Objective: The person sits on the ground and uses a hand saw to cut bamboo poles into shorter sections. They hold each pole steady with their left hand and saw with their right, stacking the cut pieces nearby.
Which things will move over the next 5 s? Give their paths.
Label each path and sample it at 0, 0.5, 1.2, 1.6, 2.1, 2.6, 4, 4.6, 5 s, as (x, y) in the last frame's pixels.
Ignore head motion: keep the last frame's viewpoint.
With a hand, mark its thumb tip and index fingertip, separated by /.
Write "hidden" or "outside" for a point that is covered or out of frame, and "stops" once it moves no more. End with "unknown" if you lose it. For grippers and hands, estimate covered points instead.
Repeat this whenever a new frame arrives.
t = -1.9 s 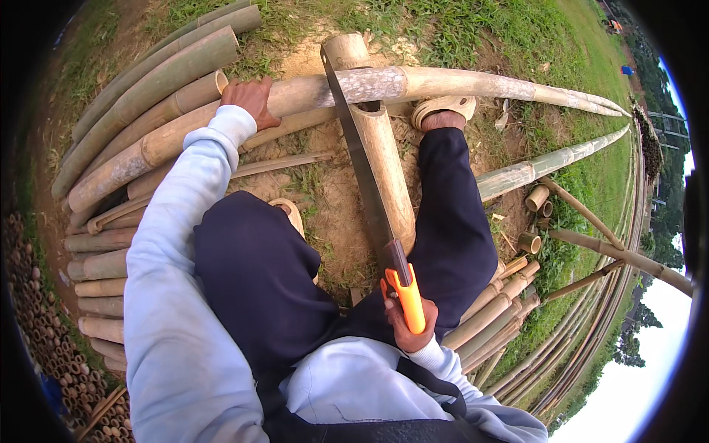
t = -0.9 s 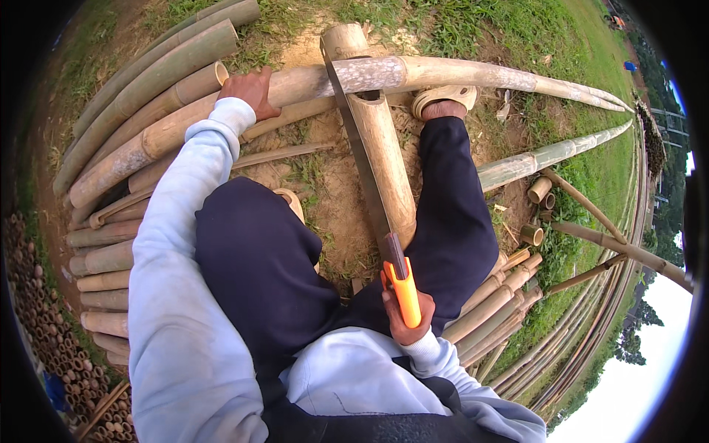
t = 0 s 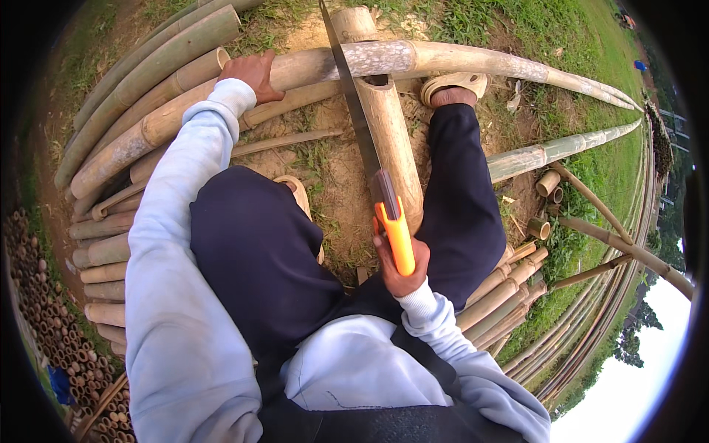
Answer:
hand saw with orange handle: (373, 164) (383, 199) (370, 106) (386, 191) (385, 193) (350, 61) (385, 204) (383, 190) (383, 183)
right hand: (375, 229)/(377, 219) (385, 262)/(387, 244) (374, 187)/(374, 183) (387, 261)/(386, 249) (385, 261)/(385, 246) (339, 130)/(351, 129) (386, 272)/(390, 252) (383, 267)/(388, 247) (384, 255)/(387, 244)

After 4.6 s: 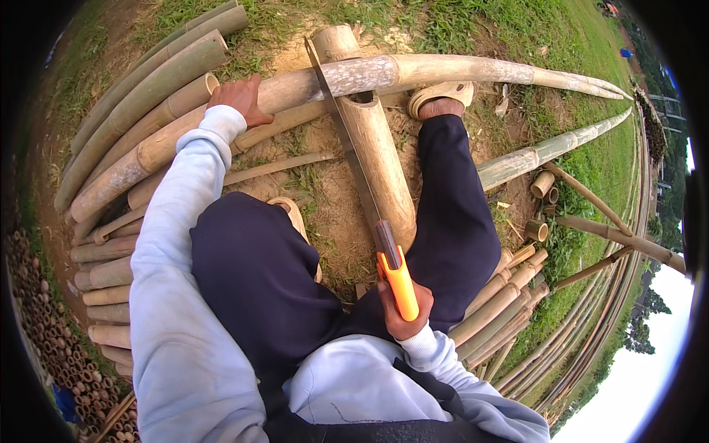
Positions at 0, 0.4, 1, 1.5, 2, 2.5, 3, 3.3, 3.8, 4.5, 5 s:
hand saw with orange handle: (373, 206) (373, 200) (373, 204) (373, 212) (373, 210) (372, 205) (363, 185) (350, 137) (345, 116) (331, 110) (360, 174)
right hand: (378, 282)/(381, 262) (378, 270)/(381, 259) (377, 267)/(379, 250) (380, 278)/(380, 263) (378, 278)/(380, 260) (377, 273)/(380, 258) (367, 255)/(369, 246) (354, 214)/(358, 214) (353, 195)/(357, 191) (323, 167)/(335, 160) (365, 245)/(369, 240)

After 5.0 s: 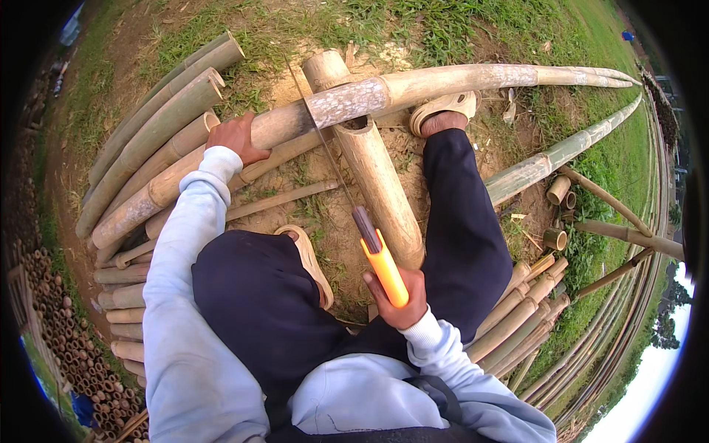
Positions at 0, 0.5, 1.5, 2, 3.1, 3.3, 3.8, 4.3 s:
hand saw with orange handle: (353, 204) (358, 202) (365, 221) (359, 206) (332, 151) (342, 172) (331, 146) (327, 130)
right hand: (362, 273)/(367, 268) (367, 273)/(370, 271) (372, 286)/(374, 274) (369, 273)/(374, 274) (362, 254)/(367, 254) (356, 250)/(364, 251) (340, 216)/(350, 227) (339, 201)/(346, 205)

